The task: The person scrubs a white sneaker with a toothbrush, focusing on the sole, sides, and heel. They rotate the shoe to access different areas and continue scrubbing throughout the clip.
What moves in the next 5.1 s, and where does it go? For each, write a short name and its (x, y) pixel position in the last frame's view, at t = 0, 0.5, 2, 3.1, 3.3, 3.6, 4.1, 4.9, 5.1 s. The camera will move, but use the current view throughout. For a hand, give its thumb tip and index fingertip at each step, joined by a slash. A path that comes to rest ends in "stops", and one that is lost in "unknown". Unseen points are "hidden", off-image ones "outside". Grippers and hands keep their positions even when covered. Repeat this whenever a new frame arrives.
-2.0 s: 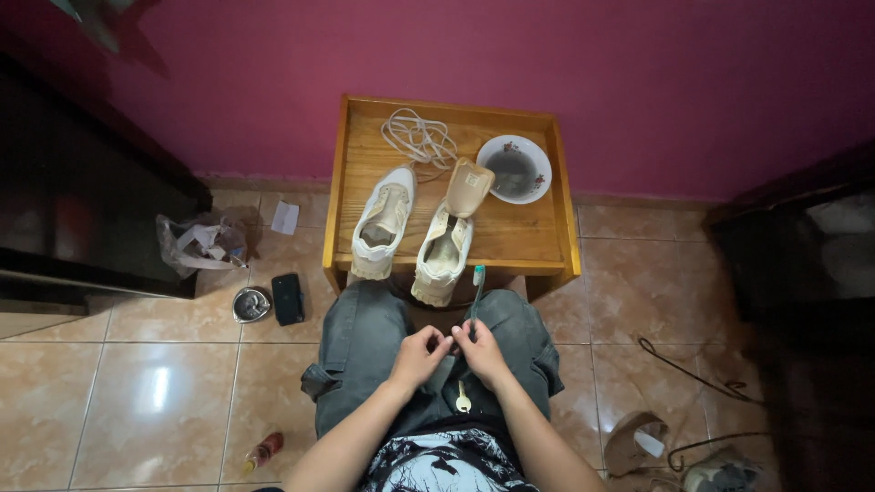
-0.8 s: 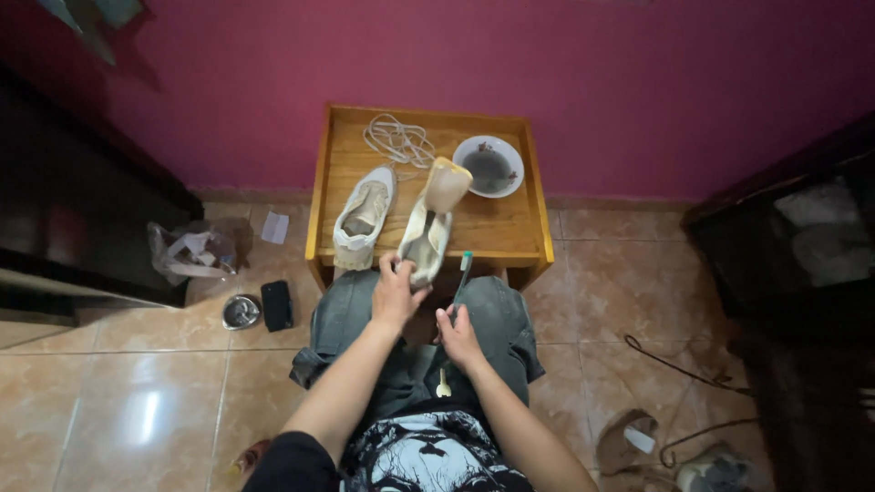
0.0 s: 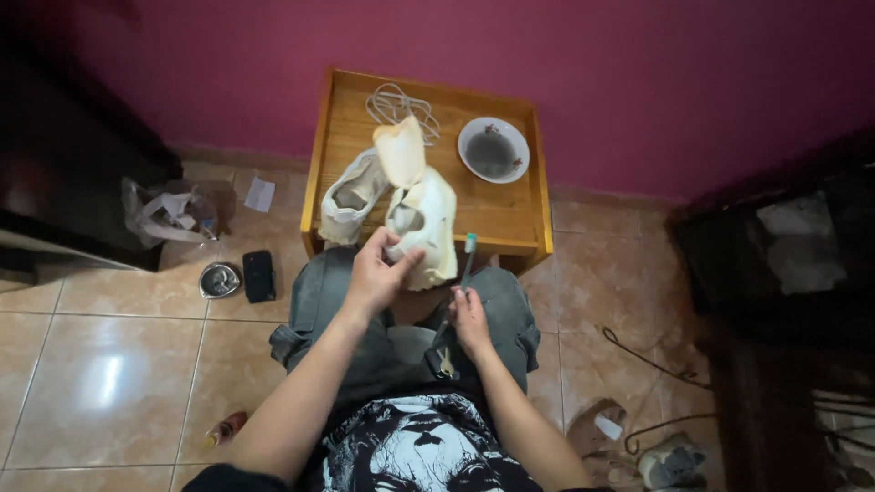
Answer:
white sneaker with raised tongue: (424, 223) (407, 317) (364, 320) (360, 317) (348, 313) (339, 296) (246, 338) (314, 295) (335, 312)
teal toothbrush: (465, 273) (512, 254) (461, 336) (490, 250) (448, 300) (430, 284) (433, 303) (454, 300) (481, 278)
left hand: (418, 248)/(402, 248) (393, 332)/(396, 307) (338, 380)/(322, 327) (309, 398)/(298, 339) (312, 390)/(286, 349) (323, 396)/(264, 363) outside/(151, 468) (290, 386)/(247, 366) (311, 404)/(266, 369)
right hand: (459, 290)/(453, 289) (510, 278)/(487, 271) (445, 345)/(507, 296) (509, 279)/(545, 199) (468, 321)/(502, 242) (436, 269)/(476, 230) (461, 338)/(490, 226) (461, 319)/(523, 278) (479, 299)/(539, 244)

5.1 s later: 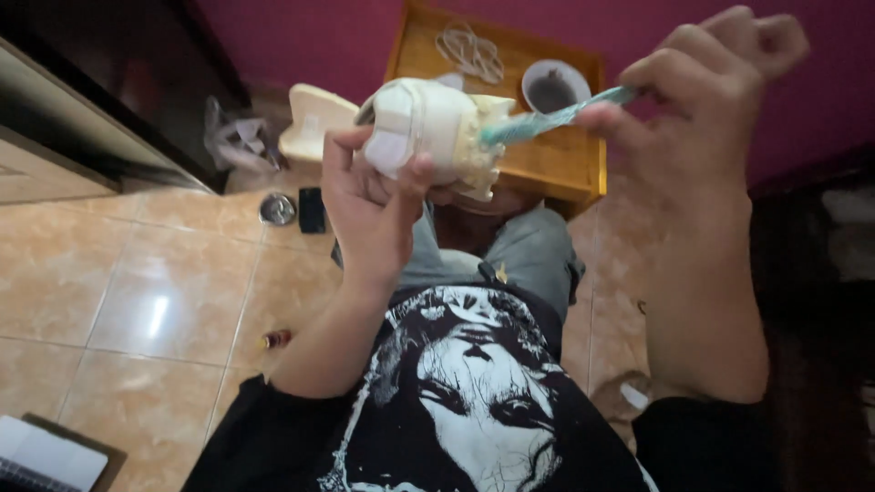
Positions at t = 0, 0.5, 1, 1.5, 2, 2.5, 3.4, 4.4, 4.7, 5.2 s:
white sneaker with raised tongue: (429, 134) (448, 142) (446, 146) (420, 132) (392, 138) (389, 135) (398, 141) (423, 102) (413, 136) (428, 184)
teal toothbrush: (563, 116) (565, 105) (573, 106) (532, 172) (496, 124) (500, 23) (479, 86) (515, 108) (477, 159) (500, 97)
left hand: (425, 159)/(379, 149) (438, 159)/(409, 146) (436, 166)/(407, 150) (366, 155)/(360, 146) (321, 155)/(326, 150) (315, 145)/(324, 139) (291, 150)/(333, 146) (441, 199)/(273, 39) (462, 166)/(353, 79) (426, 168)/(324, 69)
right hand: (561, 129)/(622, 85) (584, 102)/(616, 58) (581, 108)/(637, 55) (551, 178)/(585, 128) (517, 120)/(539, 64) (512, 24)/outside (487, 76)/(549, 16) (403, 167)/(501, 107) (416, 191)/(482, 141) (516, 93)/(556, 89)

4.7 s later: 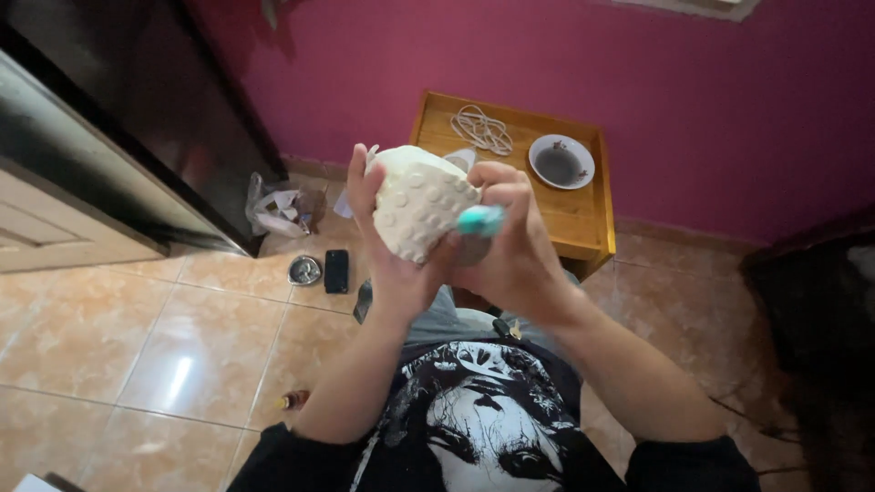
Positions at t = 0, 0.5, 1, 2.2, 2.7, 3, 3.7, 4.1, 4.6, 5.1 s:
white sneaker with raised tongue: (424, 208) (436, 247) (446, 251) (438, 238) (442, 240) (449, 244) (451, 249) (456, 258) (454, 252) (449, 253)
teal toothbrush: (479, 225) (495, 175) (469, 214) (514, 179) (486, 203) (494, 201) (467, 208) (489, 210) (507, 197) (544, 183)
left hand: (465, 231)/(376, 166) (433, 234)/(353, 160) (444, 237)/(389, 170) (427, 219)/(360, 156) (440, 224)/(370, 160) (436, 225)/(368, 161) (447, 231)/(376, 160) (463, 239)/(400, 163) (453, 237)/(390, 162) (458, 239)/(397, 162)
right hand: (428, 253)/(482, 211) (507, 173)/(543, 167) (489, 217)/(511, 187) (526, 179)/(563, 175) (499, 199)/(534, 190) (505, 197)/(538, 191) (475, 206)/(521, 193) (491, 212)/(541, 195) (514, 192)/(559, 188) (550, 183)/(591, 176)

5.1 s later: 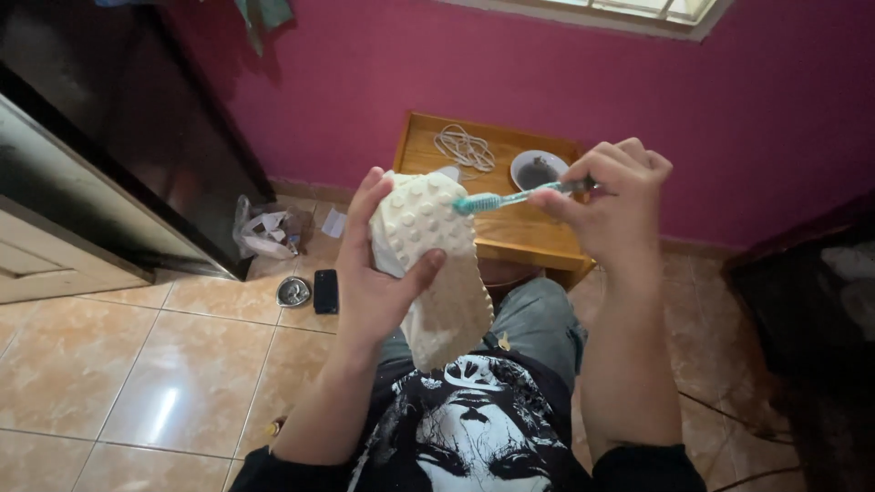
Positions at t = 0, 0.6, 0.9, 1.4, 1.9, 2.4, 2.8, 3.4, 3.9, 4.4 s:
white sneaker with raised tongue: (433, 267) (434, 266) (431, 265) (429, 264) (414, 244) (513, 255) (509, 245) (474, 192) (486, 203) (466, 195)
teal toothbrush: (522, 197) (514, 216) (486, 217) (547, 189) (536, 314) (664, 319) (642, 278) (497, 221) (511, 208) (482, 241)
left hand: (442, 253)/(381, 181) (433, 255)/(365, 181) (431, 255)/(362, 182) (427, 246)/(356, 177) (374, 230)/(293, 217) (464, 293)/(418, 198) (494, 294)/(441, 229) (432, 279)/(386, 233) (439, 270)/(411, 237) (402, 255)/(380, 227)
right hand: (528, 197)/(567, 189) (523, 216)/(558, 208) (492, 211)/(529, 203) (558, 192)/(582, 204) (487, 325)/(522, 257) (561, 319)/(612, 238) (574, 277)/(667, 229) (506, 222)/(531, 224) (524, 216)/(549, 219) (501, 244)/(526, 241)

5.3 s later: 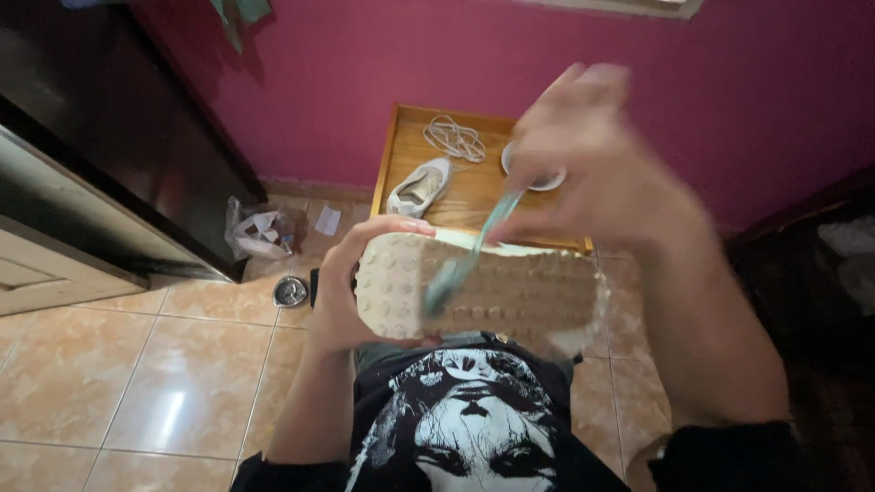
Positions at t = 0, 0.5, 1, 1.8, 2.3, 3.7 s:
white sneaker with raised tongue: (481, 290) (490, 302) (486, 324) (460, 304) (488, 318) (483, 324)
teal toothbrush: (481, 239) (500, 236) (497, 278) (528, 234) (531, 254) (513, 241)
left hand: (433, 347)/(409, 228) (427, 363)/(414, 228) (424, 386)/(431, 247) (410, 372)/(395, 235) (424, 385)/(420, 243) (418, 394)/(405, 249)
right hand: (491, 242)/(522, 198) (518, 239)/(541, 195) (514, 282)/(521, 241) (548, 238)/(564, 193) (542, 257)/(568, 209) (531, 255)/(556, 199)

